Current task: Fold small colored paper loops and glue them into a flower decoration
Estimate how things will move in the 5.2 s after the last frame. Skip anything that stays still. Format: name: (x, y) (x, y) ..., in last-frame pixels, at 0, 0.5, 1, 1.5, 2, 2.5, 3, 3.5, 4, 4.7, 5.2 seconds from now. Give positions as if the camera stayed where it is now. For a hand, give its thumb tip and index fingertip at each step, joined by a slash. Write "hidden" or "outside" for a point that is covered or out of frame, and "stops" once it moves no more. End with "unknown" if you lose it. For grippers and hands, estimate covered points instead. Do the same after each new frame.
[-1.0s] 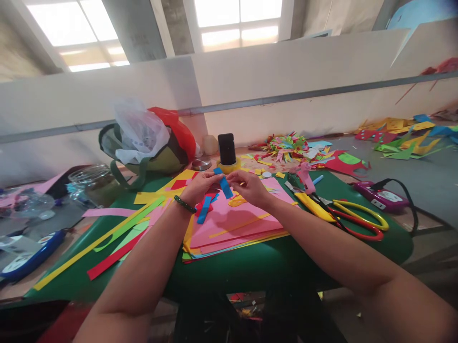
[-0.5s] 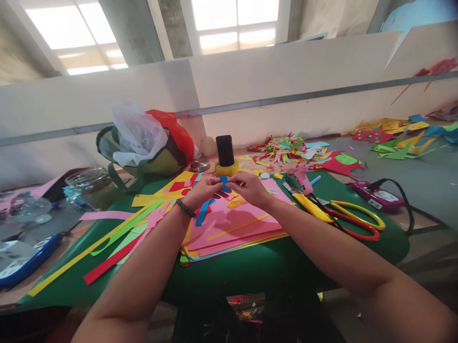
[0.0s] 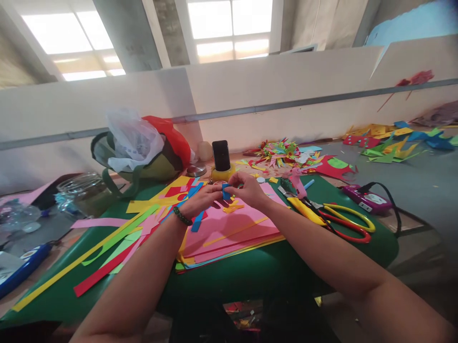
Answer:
blue paper strip: (225, 191) (228, 187) (228, 187) (227, 185) (228, 187) (228, 187) (227, 190) (230, 189) (230, 190) (230, 190) (244, 205)
left hand: (230, 193)/(233, 198) (233, 192)/(230, 193) (232, 190)/(228, 192) (233, 191)/(228, 190) (232, 188)/(227, 190) (232, 188)/(228, 188) (230, 195)/(229, 188) (234, 192)/(230, 188) (235, 196)/(233, 188) (230, 196)/(231, 191) (243, 212)/(242, 210)
right hand: (225, 189)/(230, 186) (226, 187)/(229, 180) (228, 186)/(230, 180) (228, 186)/(230, 179) (229, 186)/(230, 178) (230, 186)/(230, 176) (231, 188)/(232, 179) (231, 190)/(231, 179) (234, 191)/(233, 180) (233, 188)/(233, 179) (287, 188)/(303, 195)

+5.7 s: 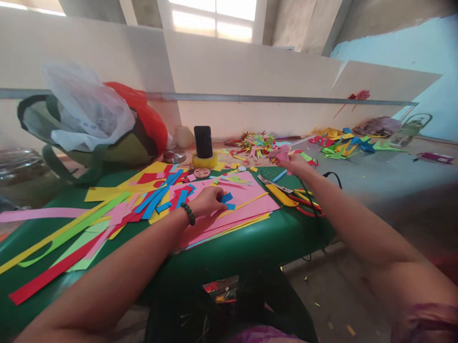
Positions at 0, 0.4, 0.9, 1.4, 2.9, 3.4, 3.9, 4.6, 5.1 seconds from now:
blue paper strip: (228, 200) (227, 200) (227, 201) (227, 202) (226, 201) (227, 201) (226, 200) (218, 173) (211, 170)
pink hot glue gun: (281, 155) (264, 190) (254, 196) (254, 196) (255, 190) (255, 192) (264, 180) (272, 170) (274, 167)
left hand: (231, 209)/(221, 202) (228, 210)/(218, 206) (226, 209)/(218, 206) (226, 210)/(218, 207) (227, 209)/(219, 207) (226, 209)/(219, 207) (226, 209)/(219, 207) (225, 179)/(214, 178) (215, 175)/(207, 170)
right hand: (276, 161)/(281, 166) (260, 202)/(275, 204) (250, 209)/(268, 208) (251, 209)/(268, 207) (251, 204)/(269, 204) (250, 204)/(267, 205) unknown

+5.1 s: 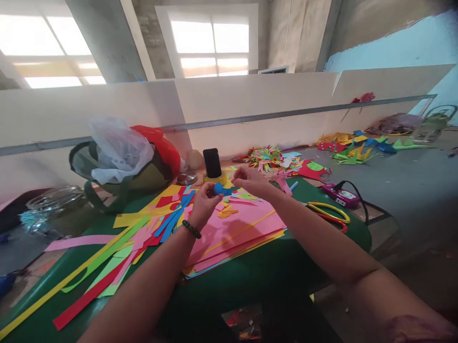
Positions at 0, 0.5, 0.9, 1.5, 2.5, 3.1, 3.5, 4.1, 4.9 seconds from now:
left hand: (226, 194)/(218, 189) (228, 193)/(215, 188) (227, 191)/(219, 187) (221, 190)/(222, 186) (229, 201)/(233, 190) (226, 195)/(223, 187) (226, 192)/(221, 185) stops
right hand: (235, 183)/(237, 180) (230, 190)/(235, 185) (230, 192)/(233, 190) (228, 189)/(230, 190) (229, 197)/(230, 188) (231, 190)/(234, 180) (233, 190)/(235, 180) (233, 188)/(234, 177) (232, 192)/(232, 181)

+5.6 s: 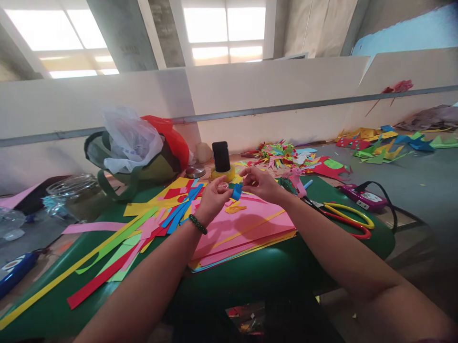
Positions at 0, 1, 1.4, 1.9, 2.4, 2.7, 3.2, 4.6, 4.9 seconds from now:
blue paper strip: (236, 191) (237, 193) (236, 189) (236, 192) (236, 192) (233, 191) hidden (246, 199) (253, 206)
scissors with red and yellow handles: (334, 214) (334, 214) (334, 214) (334, 214) (334, 214) (334, 214) (334, 214) (376, 253) (315, 258)
left hand: (235, 192)/(230, 178) (235, 192)/(229, 174) (242, 190)/(236, 182) (239, 194)/(237, 195) (239, 194)/(236, 195) (236, 191)/(231, 191) unknown
right hand: (241, 189)/(242, 178) (240, 188)/(241, 177) (239, 189)/(239, 177) (239, 193)/(236, 179) (240, 191)/(237, 178) (246, 175)/(247, 167) (357, 195)/(352, 198) (365, 269)/(333, 228) (297, 275)/(288, 230)

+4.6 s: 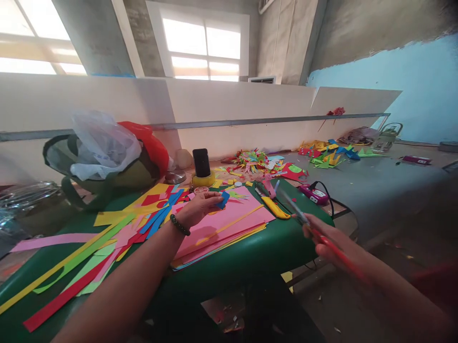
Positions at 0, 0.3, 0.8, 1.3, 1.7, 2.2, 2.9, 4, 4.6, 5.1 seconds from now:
blue paper strip: (223, 199) (230, 204) (232, 208) (230, 210) (227, 200) (228, 197) (232, 199) (238, 211) (228, 210) (225, 213)
scissors with red and yellow handles: (316, 232) (279, 243) (277, 242) (277, 241) (295, 249) (273, 239) (271, 241) (250, 211) (325, 211) (305, 202)
left hand: (226, 198)/(221, 200) (231, 203)/(229, 205) (233, 206)/(231, 207) (233, 206)/(230, 206) (227, 197)/(221, 197) (224, 194)/(219, 195) (229, 196)/(223, 197) (238, 212)/(232, 208) (228, 203)/(224, 202) (191, 215)/(180, 211)
right hand: (307, 242)/(291, 218) (265, 257)/(259, 224) (259, 253)/(258, 231) (260, 245)/(260, 232) (305, 253)/(280, 245) (258, 250)/(255, 221) (255, 247)/(255, 232) (240, 216)/(238, 200) (322, 212)/(323, 206) (300, 203)/(303, 196)

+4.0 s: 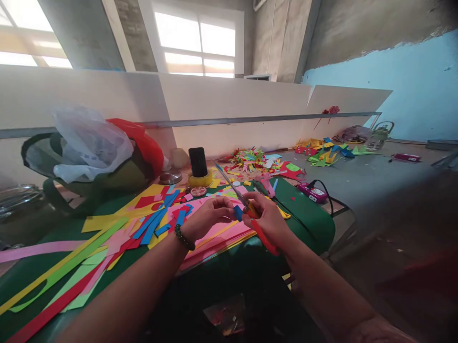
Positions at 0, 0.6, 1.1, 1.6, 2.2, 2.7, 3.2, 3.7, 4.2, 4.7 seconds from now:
blue paper strip: (238, 212) (227, 212) (224, 214) stops
pink hot glue gun: (266, 185) (266, 185) (266, 185) (266, 185) (266, 185) (268, 184) (256, 195) (236, 212) stops
scissors with red and yellow handles: (252, 213) (326, 210) (304, 201) (300, 201) stops
blue paper strip: hidden hidden (179, 228) (175, 223) (212, 216) (213, 226) stops
left hand: (239, 214)/(232, 210) (227, 204)/(223, 203) (188, 217)/(177, 214) (189, 216)/(181, 211) (224, 218)/(216, 220) (223, 230)/(207, 228) (221, 232)/(207, 231) stops
right hand: (241, 218)/(238, 202) (323, 211)/(323, 205) (299, 202)/(302, 195) (299, 198)/(303, 194) (226, 206)/(223, 200) (261, 189)/(266, 190) unknown

